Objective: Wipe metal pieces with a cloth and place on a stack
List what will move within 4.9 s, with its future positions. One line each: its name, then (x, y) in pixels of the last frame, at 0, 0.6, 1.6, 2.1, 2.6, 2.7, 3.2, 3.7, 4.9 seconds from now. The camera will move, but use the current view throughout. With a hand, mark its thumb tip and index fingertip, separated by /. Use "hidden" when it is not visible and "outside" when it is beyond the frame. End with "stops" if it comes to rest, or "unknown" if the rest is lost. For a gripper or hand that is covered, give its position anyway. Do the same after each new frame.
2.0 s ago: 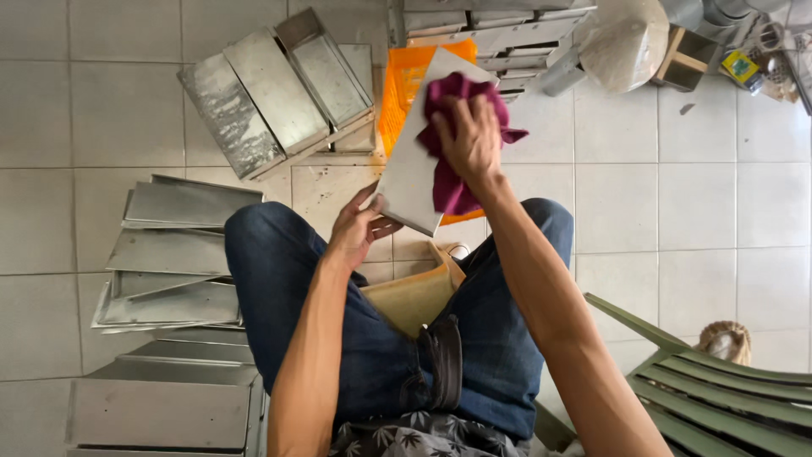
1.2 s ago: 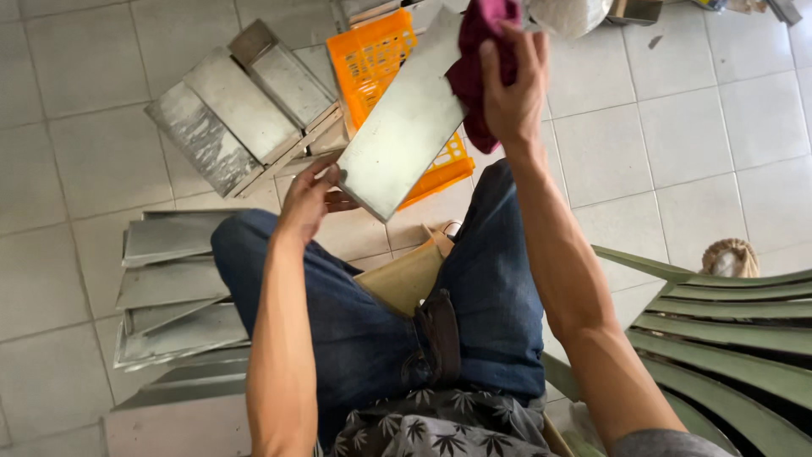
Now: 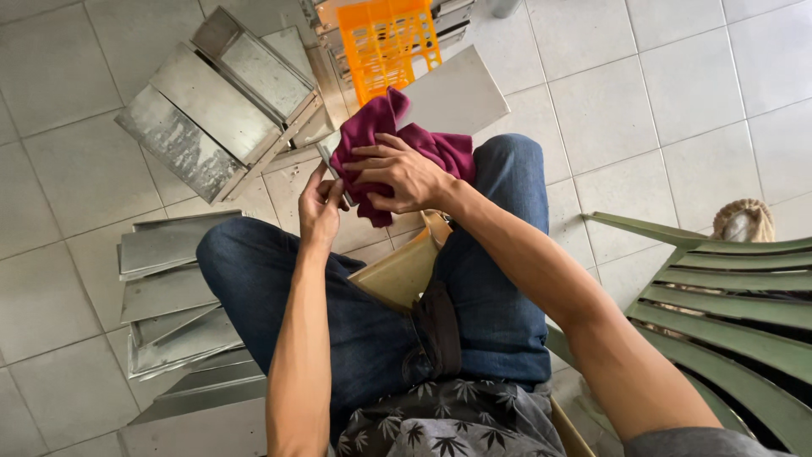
rectangular metal tray: (414, 127) (408, 121) (408, 128) (393, 122) (384, 127) (393, 124) (379, 113) (387, 117) (385, 119)
maroon cloth: (396, 155) (390, 151) (450, 86) (396, 125) (432, 89) (447, 85) (384, 131) (383, 144) (405, 153)
left hand: (343, 178)/(328, 153) (337, 175)/(325, 152) (345, 181)/(345, 170) (339, 175)/(332, 165) (337, 175)/(332, 165) (342, 174)/(336, 164) (333, 176)/(326, 169) (338, 184)/(336, 175) (336, 175)/(333, 171)
right hand: (365, 201)/(353, 188) (369, 204)/(344, 187) (407, 93)/(407, 70) (346, 166)/(340, 142) (395, 98)/(399, 74) (413, 82)/(421, 59) (365, 185)/(348, 169) (339, 191)/(329, 164) (396, 190)/(388, 181)

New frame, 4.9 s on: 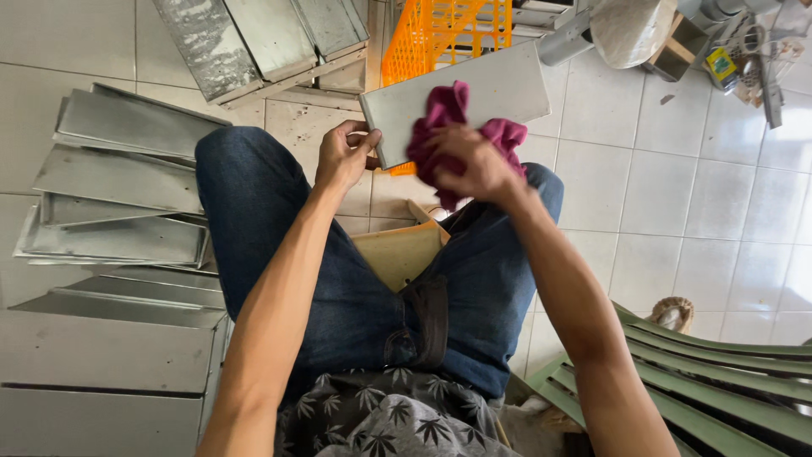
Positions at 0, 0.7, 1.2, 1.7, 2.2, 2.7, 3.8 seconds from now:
rectangular metal tray: (454, 105) (449, 100) (533, 62) (480, 105) (480, 110) (473, 102) (481, 102)
maroon cloth: (462, 145) (464, 99) (616, 71) (673, 80) (497, 93) (450, 139) (470, 136)
left hand: (383, 136)/(378, 131) (372, 137)/(371, 130) (404, 128)/(403, 115) (393, 162)/(411, 153) (405, 151)/(401, 144) (400, 158)/(398, 146) (365, 135)/(364, 134)
right hand: (436, 176)/(433, 164) (423, 106)/(425, 77) (680, 47)/(653, 29) (718, 92)/(712, 60) (460, 120)/(488, 92) (395, 169)/(411, 144) (456, 125)/(460, 138)

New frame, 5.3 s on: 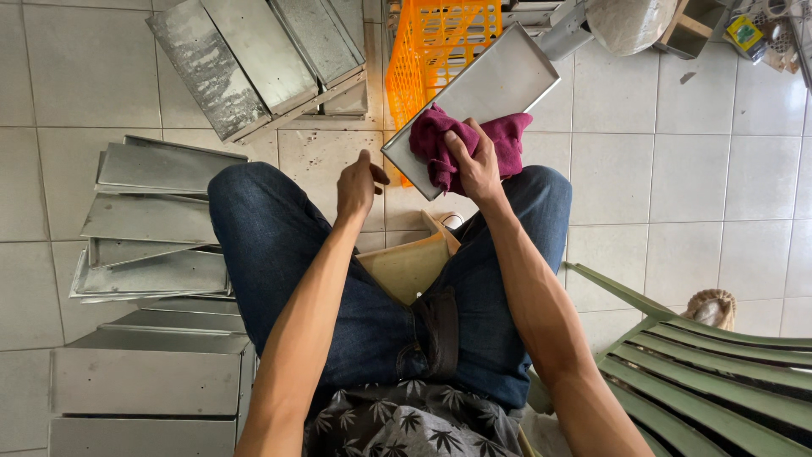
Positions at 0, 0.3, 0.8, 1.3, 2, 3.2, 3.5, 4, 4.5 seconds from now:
maroon cloth: (464, 147) (475, 130) (505, 65) (497, 83) (465, 117) (442, 155) (522, 91) (489, 89) (451, 134)
left hand: (369, 157)/(387, 178) (403, 168)/(394, 164) (399, 164)/(391, 167) (396, 166)/(391, 162) (394, 170)/(388, 163) (390, 168)/(389, 161) (398, 168)/(394, 161) stops
right hand: (446, 141)/(452, 149) (488, 123)/(482, 133) (504, 78)/(520, 39) (457, 132)/(458, 105) (436, 154)/(441, 126) (419, 208)/(401, 183) (486, 111)/(497, 83) (446, 130)/(457, 93) (445, 185)/(424, 154)

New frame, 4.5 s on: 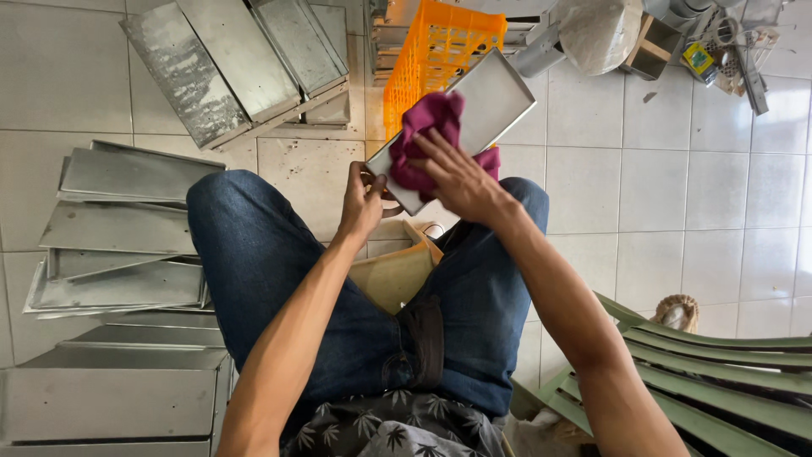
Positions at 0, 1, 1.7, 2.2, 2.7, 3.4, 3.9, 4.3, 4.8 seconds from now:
rectangular metal tray: (450, 132) (444, 130) (446, 136) (447, 138) (447, 132) (452, 135) (450, 134) (449, 136) (472, 98)
maroon cloth: (436, 147) (446, 122) (475, 111) (502, 113) (494, 114) (436, 159) (431, 161) (513, 111) (559, 143)
right hand: (430, 197)/(409, 166) (426, 160)/(423, 129) (443, 142)/(452, 110) (473, 110)/(499, 64) (464, 131)/(474, 85) (394, 195)/(392, 155) (404, 203)/(389, 170) (499, 113)/(502, 73) (566, 146)/(565, 144)

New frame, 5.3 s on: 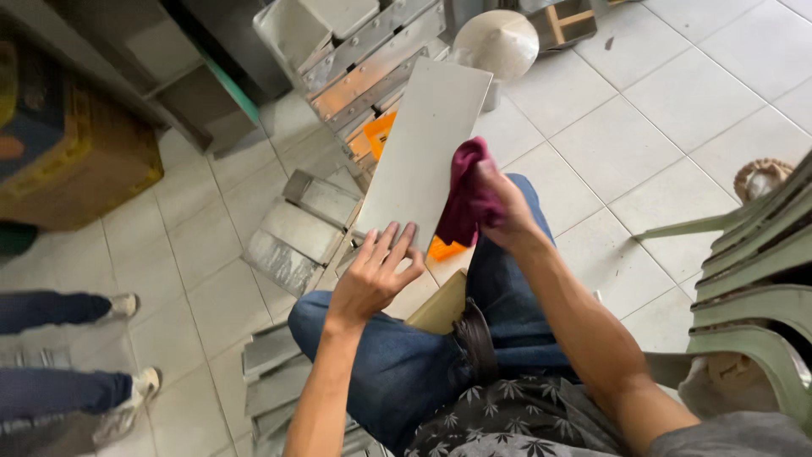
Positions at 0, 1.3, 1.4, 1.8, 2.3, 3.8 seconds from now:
rectangular metal tray: (422, 155) (399, 220) (404, 224) (407, 215) (406, 208) (380, 215)
maroon cloth: (469, 193) (449, 140) (422, 160) (381, 216) (387, 213) (372, 241)
left hand: (410, 268)/(410, 260) (353, 261)/(357, 258) (356, 259)/(359, 257) (344, 257)/(356, 246) (355, 248)/(359, 240) (336, 263)/(337, 254)
right hand: (461, 185)/(467, 181) (463, 118)/(469, 108) (417, 159)/(416, 159) (373, 253)/(358, 240) (380, 244)/(360, 223) (386, 280)/(364, 269)

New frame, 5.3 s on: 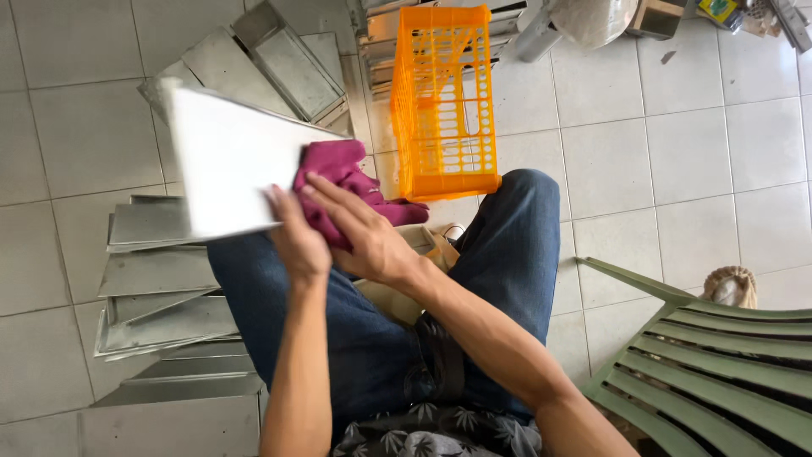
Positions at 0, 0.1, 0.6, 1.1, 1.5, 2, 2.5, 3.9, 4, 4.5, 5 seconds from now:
rectangular metal tray: (260, 168) (242, 171) (268, 180) (201, 168) (335, 169) (324, 138) (317, 145) (298, 121) (350, 132) (260, 142) (233, 142)
maroon cloth: (345, 190) (335, 189) (357, 191) (502, 142) (325, 129) (402, 148) (413, 144) (444, 110) (399, 182) (336, 194) (430, 112)
left hand: (292, 197)/(293, 175) (211, 202)/(227, 174) (218, 205)/(251, 175) (165, 205)/(192, 183) (315, 207)/(329, 180) (313, 184)/(297, 161) (296, 193)/(276, 166) (273, 160)/(257, 137) (304, 150)/(296, 124) (266, 165)/(288, 142) (219, 162)/(250, 131)
right hand: (319, 246)/(306, 199) (315, 254)/(292, 203) (372, 262)/(325, 238) (499, 148)/(488, 138) (322, 209)/(284, 157) (413, 178)/(424, 143) (427, 143)/(436, 115) (480, 116)/(465, 110) (404, 173)/(402, 158) (375, 223)/(341, 202) (429, 86)/(433, 82)

